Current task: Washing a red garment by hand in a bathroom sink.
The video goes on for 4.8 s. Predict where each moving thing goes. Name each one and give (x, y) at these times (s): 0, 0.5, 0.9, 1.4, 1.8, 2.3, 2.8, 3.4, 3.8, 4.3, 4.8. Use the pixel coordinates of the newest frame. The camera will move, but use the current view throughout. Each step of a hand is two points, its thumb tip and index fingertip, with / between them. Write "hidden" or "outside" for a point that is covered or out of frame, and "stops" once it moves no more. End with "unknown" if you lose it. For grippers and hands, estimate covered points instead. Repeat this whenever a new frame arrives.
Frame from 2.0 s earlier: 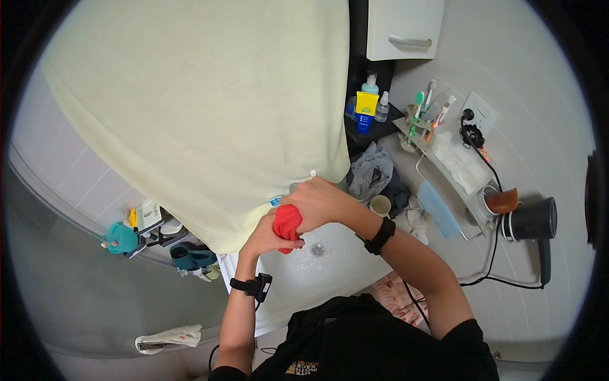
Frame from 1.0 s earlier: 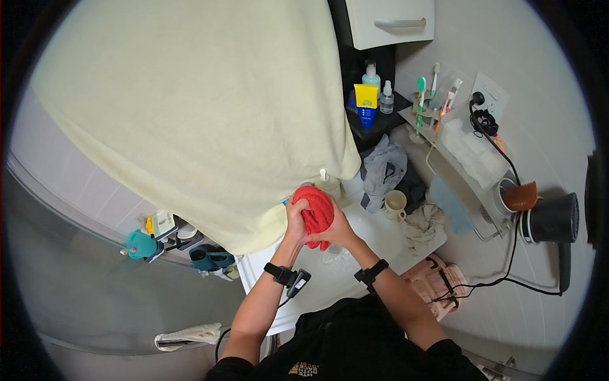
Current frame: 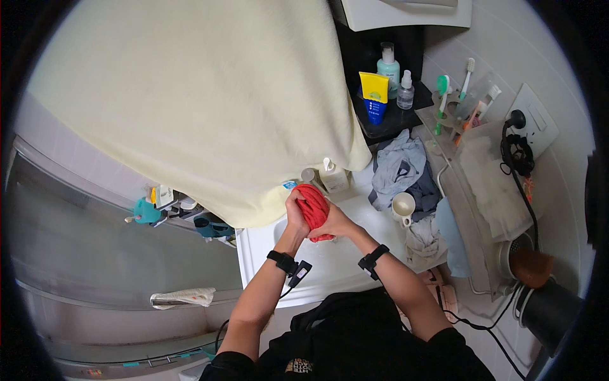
red garment: (313, 209) (306, 214) (303, 220) (297, 234) (306, 236) (308, 232) (310, 229) (307, 224) (305, 231) (321, 227) (298, 234)
left hand: (302, 194)/(309, 189) (285, 197)/(304, 201) (282, 242)/(291, 206) (287, 227)/(297, 215) (297, 229)/(305, 218) (290, 232)/(296, 226) (295, 225)/(300, 219) (292, 233)/(297, 198) (302, 221)/(305, 216) (323, 204)/(320, 209) (298, 207)/(293, 217)
right hand: (309, 237)/(310, 195) (308, 230)/(311, 225) (305, 234)/(305, 230) (281, 242)/(287, 238) (294, 254)/(301, 240) (300, 248)/(313, 231) (305, 245)/(312, 227) (312, 242)/(306, 238) (322, 233)/(296, 245) (312, 241)/(320, 235) (294, 246)/(299, 242)

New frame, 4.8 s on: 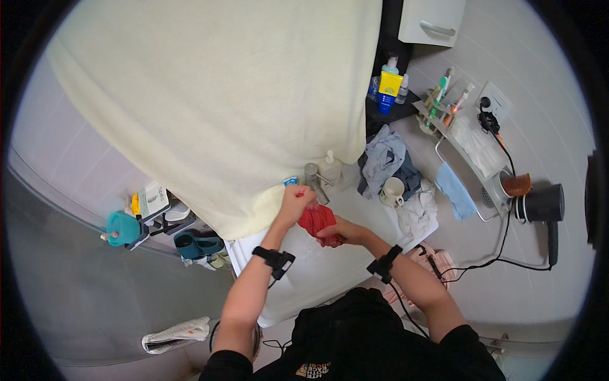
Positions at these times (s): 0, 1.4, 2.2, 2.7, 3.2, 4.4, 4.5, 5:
red garment: (318, 222) (327, 219) (310, 219) (315, 214) (320, 217) (310, 226) (309, 226) (309, 243)
left hand: (314, 194)/(310, 205) (330, 190)/(324, 198) (302, 193)/(300, 201) (295, 204)/(313, 183) (321, 184)/(315, 202) (302, 200)/(302, 210) (301, 199)/(302, 209) (302, 217)/(305, 227)
right hand: (317, 234)/(316, 232) (319, 229)/(322, 209) (307, 233)/(310, 214) (340, 233)/(328, 238) (312, 231)/(315, 223) (312, 245)/(312, 231) (313, 246)/(313, 233) (306, 256)/(308, 243)

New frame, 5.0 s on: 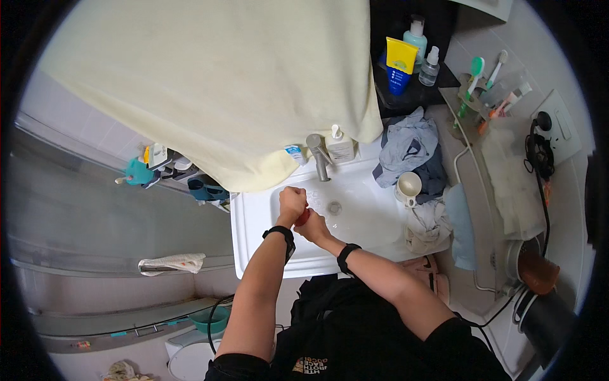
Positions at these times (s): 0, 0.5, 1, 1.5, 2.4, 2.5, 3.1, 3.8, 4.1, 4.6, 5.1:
red garment: (303, 217) (331, 235) (371, 256) (372, 259) (364, 264) (367, 270) (368, 336) (358, 358) (339, 364) (319, 357) (297, 333)
left hand: (303, 189)/(304, 199) (306, 223)/(303, 225) (336, 228)/(335, 216) (341, 225)/(338, 219) (262, 207)/(262, 200) (241, 180)/(240, 168) (200, 281)/(185, 267) (339, 331)/(345, 317) (343, 368)/(364, 353) (329, 366)/(346, 358) (312, 332)/(344, 328)
right hand: (294, 228)/(303, 217) (336, 251)/(345, 235) (366, 271)/(384, 252) (363, 273)/(383, 257) (346, 275)/(372, 252) (354, 289)/(380, 268) (356, 348)/(377, 335) (338, 370)/(375, 354) (318, 363)/(363, 368) (304, 366)/(355, 346) (312, 359)/(288, 310)

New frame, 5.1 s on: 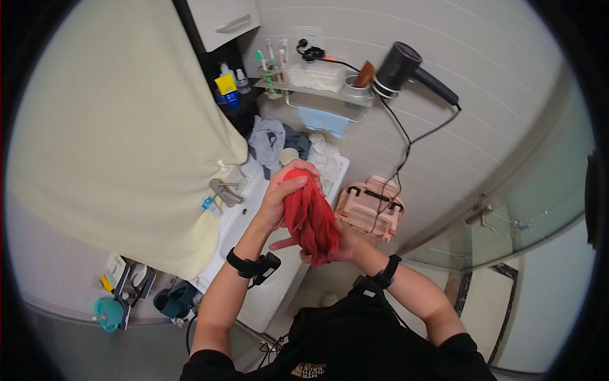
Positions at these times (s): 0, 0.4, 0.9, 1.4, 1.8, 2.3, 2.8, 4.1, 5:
red garment: (309, 218) (277, 199) (269, 202) (264, 217) (238, 210) (233, 220) (236, 207) (243, 219) (292, 218)
left hand: (301, 176)/(316, 172) (272, 184)/(283, 174) (265, 181)/(262, 188) (257, 197)/(255, 200) (233, 190)/(230, 189) (198, 206)/(204, 218) (233, 172)/(220, 196) (224, 201)/(233, 210) (284, 206)/(290, 207)
right hand: (340, 219)/(292, 231) (298, 214)/(275, 229) (284, 228)/(260, 207) (269, 235)/(260, 218) (248, 231)/(238, 214) (259, 228)/(244, 242) (253, 233)/(237, 225) (242, 234)/(245, 223) (292, 229)/(300, 207)

